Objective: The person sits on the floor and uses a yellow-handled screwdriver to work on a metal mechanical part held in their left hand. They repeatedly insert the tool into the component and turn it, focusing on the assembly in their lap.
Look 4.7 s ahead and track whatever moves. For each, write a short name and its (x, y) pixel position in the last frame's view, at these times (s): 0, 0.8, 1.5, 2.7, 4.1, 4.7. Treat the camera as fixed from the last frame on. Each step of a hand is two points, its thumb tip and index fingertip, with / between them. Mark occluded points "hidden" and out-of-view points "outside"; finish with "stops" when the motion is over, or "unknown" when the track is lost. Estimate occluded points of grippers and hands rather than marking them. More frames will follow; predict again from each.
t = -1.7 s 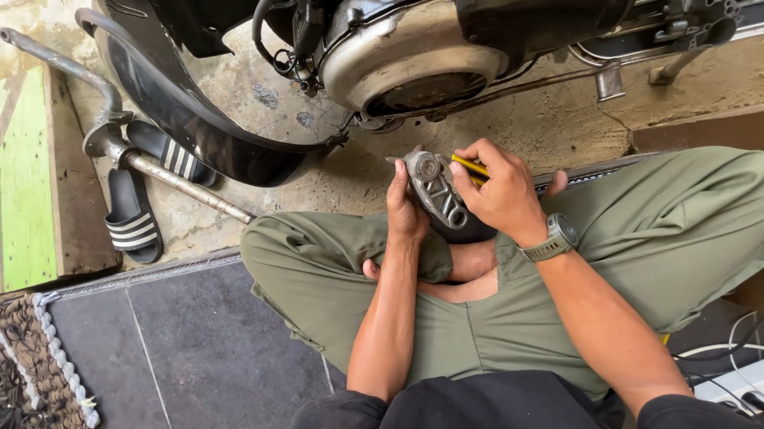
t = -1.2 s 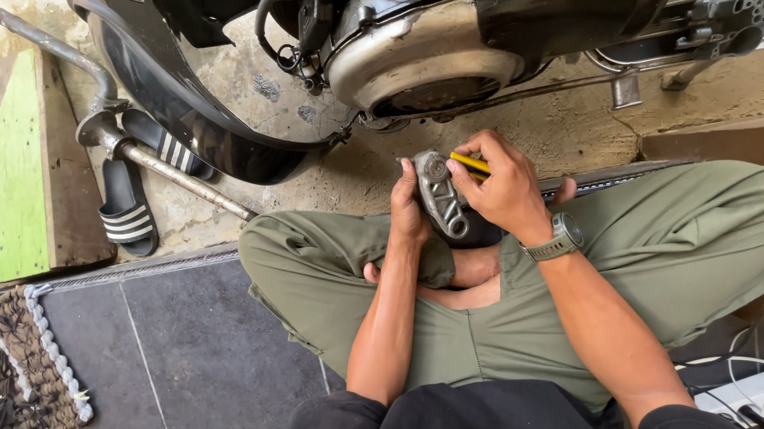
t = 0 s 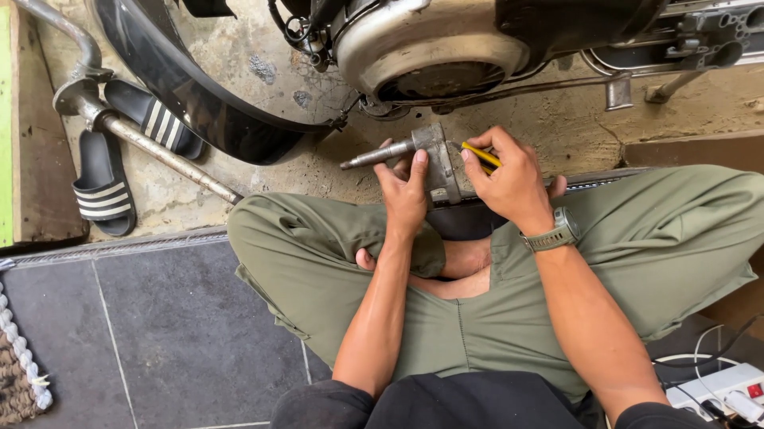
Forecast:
gray metal spindle bracket with axle shaft: (426, 154) (423, 155) (436, 163) (425, 156) (414, 150) (411, 150)
yellow-handled tool: (482, 156) (483, 154) (506, 163) (486, 160) (489, 186) (483, 187)
left hand: (421, 155)/(390, 141) (424, 161)/(385, 139) (436, 161)/(395, 143) (421, 156)/(381, 152) (408, 153)/(369, 139) (405, 155)/(368, 143)
right hand: (464, 152)/(472, 146) (466, 150)/(469, 158) (473, 162)/(469, 163) (467, 161)/(471, 157) (447, 184)/(461, 190) (443, 185)/(458, 189)

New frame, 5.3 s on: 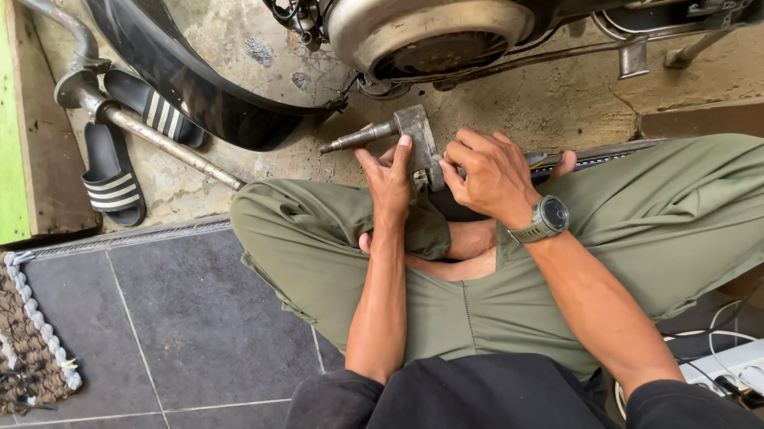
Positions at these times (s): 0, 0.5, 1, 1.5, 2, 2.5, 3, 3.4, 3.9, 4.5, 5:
gray metal spindle bracket with axle shaft: (412, 132) (414, 132) (414, 131) (410, 127) (414, 131) (410, 132) (414, 132) (416, 131) (415, 133) (428, 144) (432, 145)
yellow-handled tool: (489, 164) (490, 169) (490, 166) (487, 166) (489, 167) (476, 164) (476, 162) (476, 166) (472, 156) (485, 130) (513, 142)
left hand: (404, 139)/(369, 133) (407, 142)/(376, 142) (405, 142)/(375, 140) (402, 136)/(371, 136) (401, 143)/(371, 139) (398, 143)/(381, 144) (407, 140)/(379, 136) (408, 142)/(377, 138) (411, 139)/(371, 130) (425, 144)/(374, 125) (429, 144)/(376, 122)
right hand: (446, 164)/(461, 171) (449, 166)/(463, 173) (449, 165)/(463, 170) (448, 165)/(461, 170) (449, 164)/(462, 170) (448, 159)/(461, 163) (450, 157)/(461, 163) (452, 160)/(465, 170) (452, 156)/(461, 150) (463, 129)/(470, 124) (464, 136)/(473, 141)

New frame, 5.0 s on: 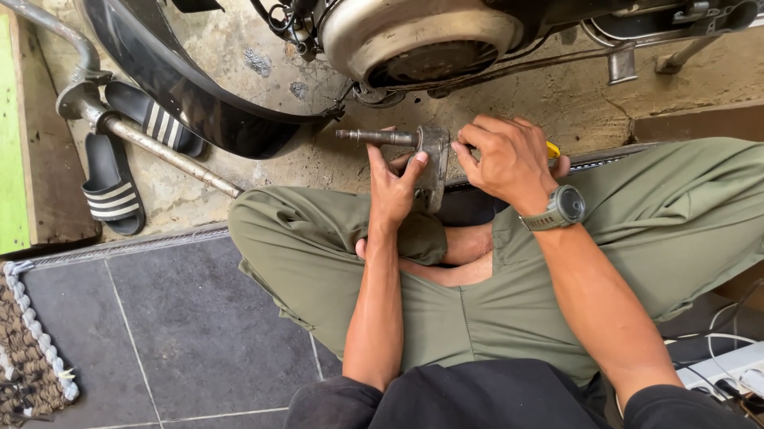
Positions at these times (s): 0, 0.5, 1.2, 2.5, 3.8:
gray metal spindle bracket with axle shaft: (427, 151) (426, 151) (418, 145) (417, 142) (382, 144)
yellow-handled tool: (506, 148) (503, 150) (495, 150) (493, 136) (488, 174)
left hand: (424, 151)/(372, 129) (423, 153)/(387, 123) (411, 148)/(373, 129) (407, 144)/(381, 124) (370, 148)/(346, 137)
right hand: (458, 142)/(467, 148) (452, 152)/(464, 156) (451, 152)/(462, 146) (476, 132)/(482, 135) (473, 189)/(481, 168)

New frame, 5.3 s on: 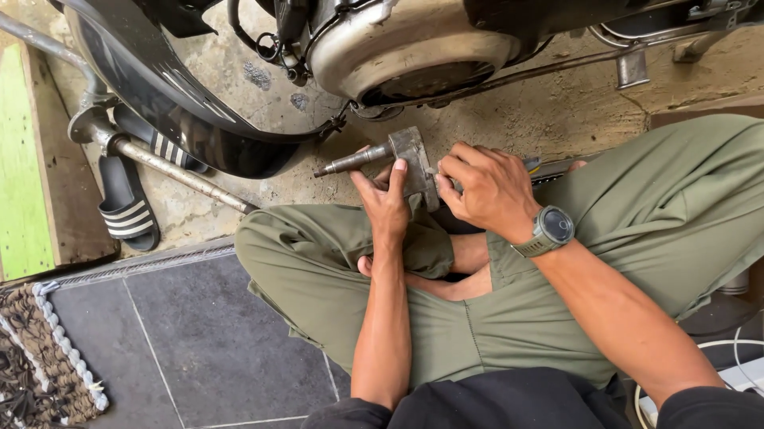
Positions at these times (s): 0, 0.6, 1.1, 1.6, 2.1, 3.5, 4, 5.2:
left hand: (399, 162)/(356, 152) (403, 165)/(366, 158) (401, 164)/(371, 161) (410, 163)/(376, 161) (404, 166)/(380, 163) (411, 159)/(379, 163) (413, 157)/(373, 163) (414, 160)/(373, 165)

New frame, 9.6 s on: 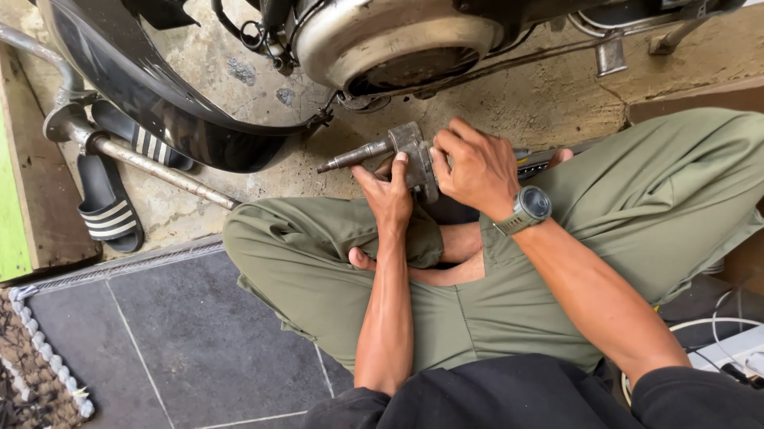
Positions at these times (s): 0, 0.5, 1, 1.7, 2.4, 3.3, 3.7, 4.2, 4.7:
yellow-handled tool: (479, 155) (478, 158) (479, 159) (481, 158) (480, 157) (481, 159) (479, 154) (491, 135) (481, 131)
left hand: (401, 157)/(368, 158) (403, 154)/(361, 153) (400, 154)/(360, 152) (401, 155)/(364, 153) (398, 155)/(361, 153) (400, 155)/(364, 155) (407, 148)/(373, 148) (392, 157)/(361, 165) (388, 161)/(374, 173)
right hand: (434, 151)/(446, 158) (434, 161)/(445, 165) (434, 158)/(445, 166) (436, 157)/(449, 164) (435, 160)/(448, 168) (436, 158)/(444, 168) (435, 151)/(446, 162) (472, 130)/(482, 127) (464, 120)/(467, 121)

